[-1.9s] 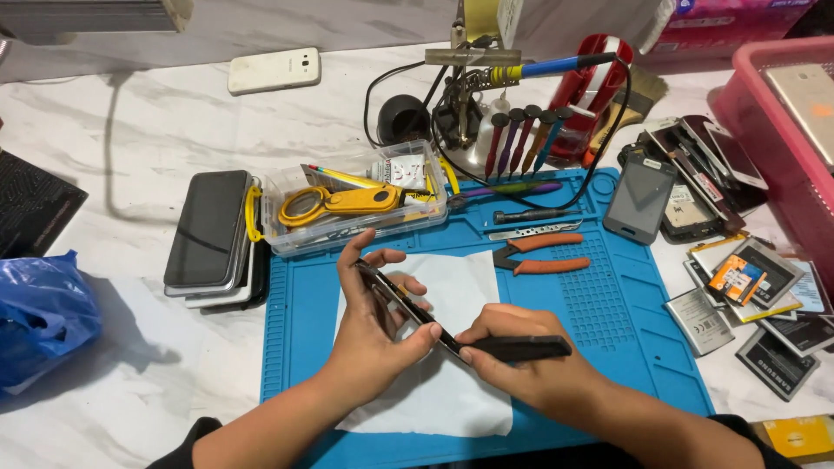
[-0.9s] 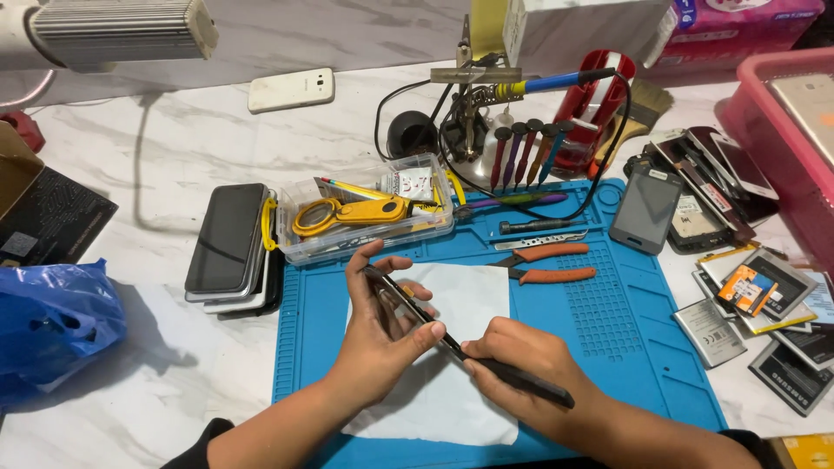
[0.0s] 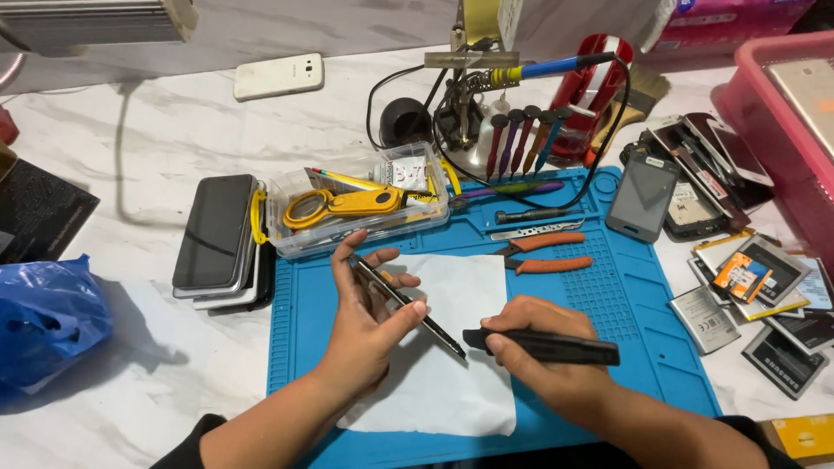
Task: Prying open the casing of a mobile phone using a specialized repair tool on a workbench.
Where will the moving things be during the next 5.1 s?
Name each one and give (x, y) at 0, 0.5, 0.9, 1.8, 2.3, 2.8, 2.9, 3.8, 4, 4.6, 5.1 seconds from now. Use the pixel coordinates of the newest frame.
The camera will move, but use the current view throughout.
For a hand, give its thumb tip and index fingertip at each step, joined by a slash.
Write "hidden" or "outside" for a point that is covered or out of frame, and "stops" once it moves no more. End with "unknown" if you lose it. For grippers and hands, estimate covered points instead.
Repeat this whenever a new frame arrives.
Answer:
black utility knife: (541, 347) (533, 356) (521, 381) (519, 321) (520, 322) (513, 392) (512, 436) (499, 388) (520, 400) (558, 339) (527, 365)
black phone frame: (410, 305) (410, 306) (408, 303) (411, 304) (415, 308) (405, 308) (405, 320) (415, 298) (411, 301) (432, 318) (431, 325)
phone display panel: (407, 309) (407, 310) (404, 307) (406, 309) (410, 314) (401, 312) (402, 311) (410, 302) (414, 306) (430, 319) (428, 327)
left hand: (422, 304)/(366, 238) (422, 303)/(367, 239) (425, 309)/(367, 249) (424, 313)/(368, 251) (429, 318)/(374, 250) (428, 325)/(366, 239) (425, 347)/(342, 232) (404, 288)/(397, 259) (395, 295)/(398, 238) (452, 345)/(416, 243) (455, 360)/(415, 257)
right hand: (491, 340)/(485, 333) (478, 349)/(475, 341) (467, 358)/(465, 347) (460, 327)/(466, 337) (462, 328)/(467, 340) (462, 372)/(458, 351) (456, 387)/(457, 369) (478, 405)/(486, 383) (474, 402)/(480, 372) (505, 332)/(501, 309) (470, 353)/(465, 330)

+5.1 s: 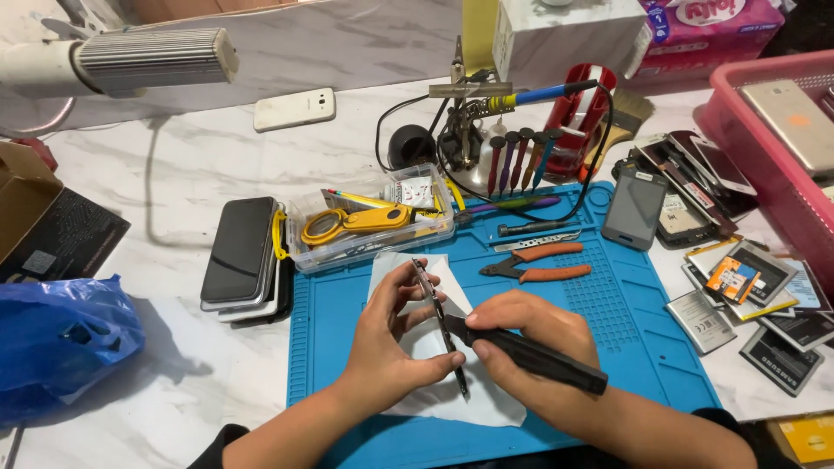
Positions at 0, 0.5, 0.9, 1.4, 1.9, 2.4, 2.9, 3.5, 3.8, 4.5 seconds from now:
black utility knife: (528, 353) (505, 408) (498, 415) (499, 398) (480, 383) (503, 379) (508, 381) (495, 399) (482, 393) (490, 362)
black phone frame: (440, 326) (442, 320) (441, 322) (440, 322) (437, 323) (441, 319) (441, 322) (443, 327) (437, 325) (454, 302)
right hand: (476, 344)/(471, 324) (463, 366)/(460, 339) (449, 370)/(456, 368) (449, 374)/(459, 377) (439, 380)/(454, 381) (473, 362)/(467, 324) (469, 361)/(479, 371) (465, 353)/(489, 367) (457, 346)/(471, 356) (465, 361)/(483, 335)

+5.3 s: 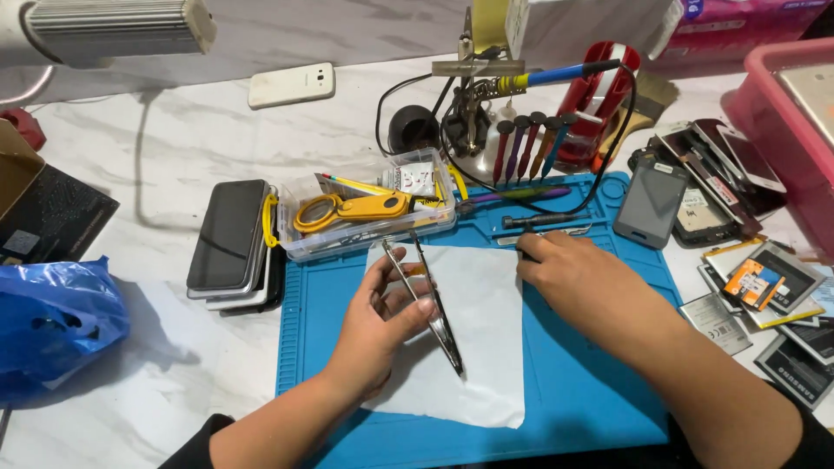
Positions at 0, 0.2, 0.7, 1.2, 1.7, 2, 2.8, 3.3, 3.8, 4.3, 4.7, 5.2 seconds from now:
black utility knife: (528, 258) (538, 263) (569, 277) stops
black phone frame: (439, 305) (442, 307) (406, 278) (419, 287) (427, 291) (430, 291) (450, 312) (475, 277) (559, 227) (578, 229) (611, 209) (595, 195)
phone display panel: (421, 305) (422, 306) (387, 287) (400, 293) (411, 297) (415, 298) (432, 314) (393, 297) (390, 271) (390, 271) (399, 278) (414, 312)
white cloth: (450, 336) (450, 336) (445, 335) (445, 336) (444, 336) (443, 342) (466, 373) stops
left hand: (429, 303)/(405, 252) (429, 303)/(405, 251) (390, 279)/(377, 233) (406, 289)/(390, 238) (418, 292)/(399, 242) (419, 293)/(400, 243) (444, 326)/(418, 256) (405, 321)/(378, 239) (401, 301)/(355, 222) (394, 303)/(384, 240) (393, 308)/(399, 276) (407, 328)/(427, 283)
right hand: (551, 280)/(529, 277) (534, 266)/(518, 262) (502, 438)/(486, 392) (517, 441)/(499, 409) (505, 432)/(507, 411) (498, 401)/(515, 407) (449, 364)/(444, 287) (453, 335)/(474, 261) (504, 267)/(508, 207) (559, 259)/(519, 196) (607, 231)/(562, 188) (583, 212)/(603, 162)

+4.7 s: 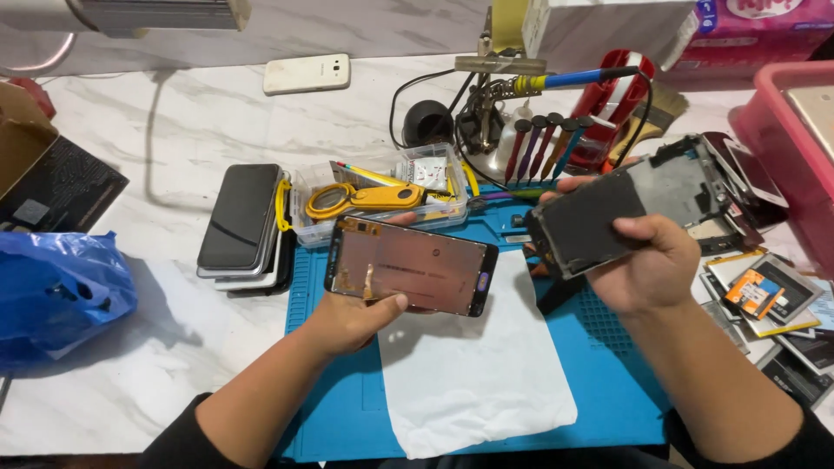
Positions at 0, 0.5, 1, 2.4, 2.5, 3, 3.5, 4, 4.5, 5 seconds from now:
black phone frame: (625, 208) (608, 196) (561, 213) (491, 318) (490, 314) (484, 303) (479, 300) (477, 298) (456, 320) (434, 336)
phone display panel: (410, 267) (428, 299) (442, 337) (453, 357) stops
left hand: (403, 296)/(411, 266) (421, 313)/(441, 272) (447, 337)/(442, 324) (427, 290)/(429, 289) (423, 285)/(428, 283) (416, 275)/(424, 274) (412, 274)/(423, 272) (407, 272)/(418, 266) (450, 375)/(475, 285) (433, 407)/(451, 294)
right hand: (621, 229)/(578, 187) (595, 211)/(617, 164) (553, 227)/(582, 182) (492, 291)/(468, 312) (505, 272)/(473, 292) (509, 287)/(483, 294) (500, 299)/(478, 298) (503, 293)/(478, 293) (484, 326)/(484, 311) (580, 315)/(544, 280)

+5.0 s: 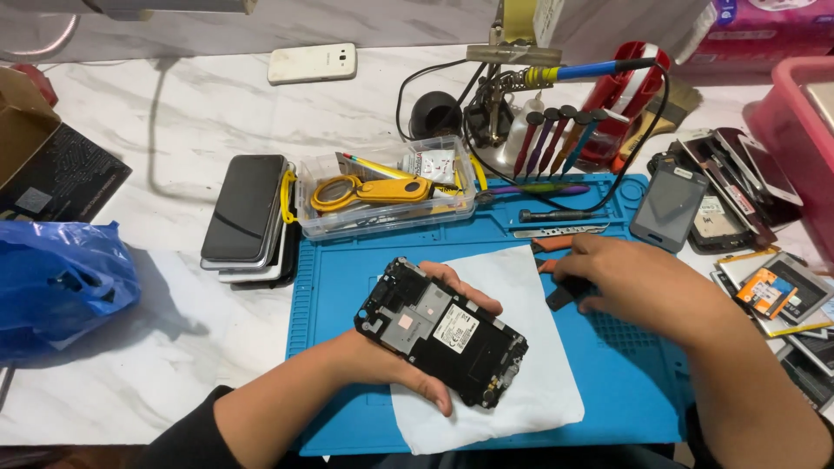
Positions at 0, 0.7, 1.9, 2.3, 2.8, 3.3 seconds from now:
black utility knife: (573, 285) (571, 253) (481, 384) (464, 394) (464, 394) (468, 389)
black phone frame: (440, 331) (432, 313) (409, 316) stops
left hand: (439, 404)/(458, 289) (449, 384)/(447, 276) (451, 349)/(413, 283) (449, 339)/(410, 295) stops
right hand: (586, 310)/(550, 275) (582, 259)/(568, 239) (460, 362)/(445, 341) (448, 364)/(443, 352) stops

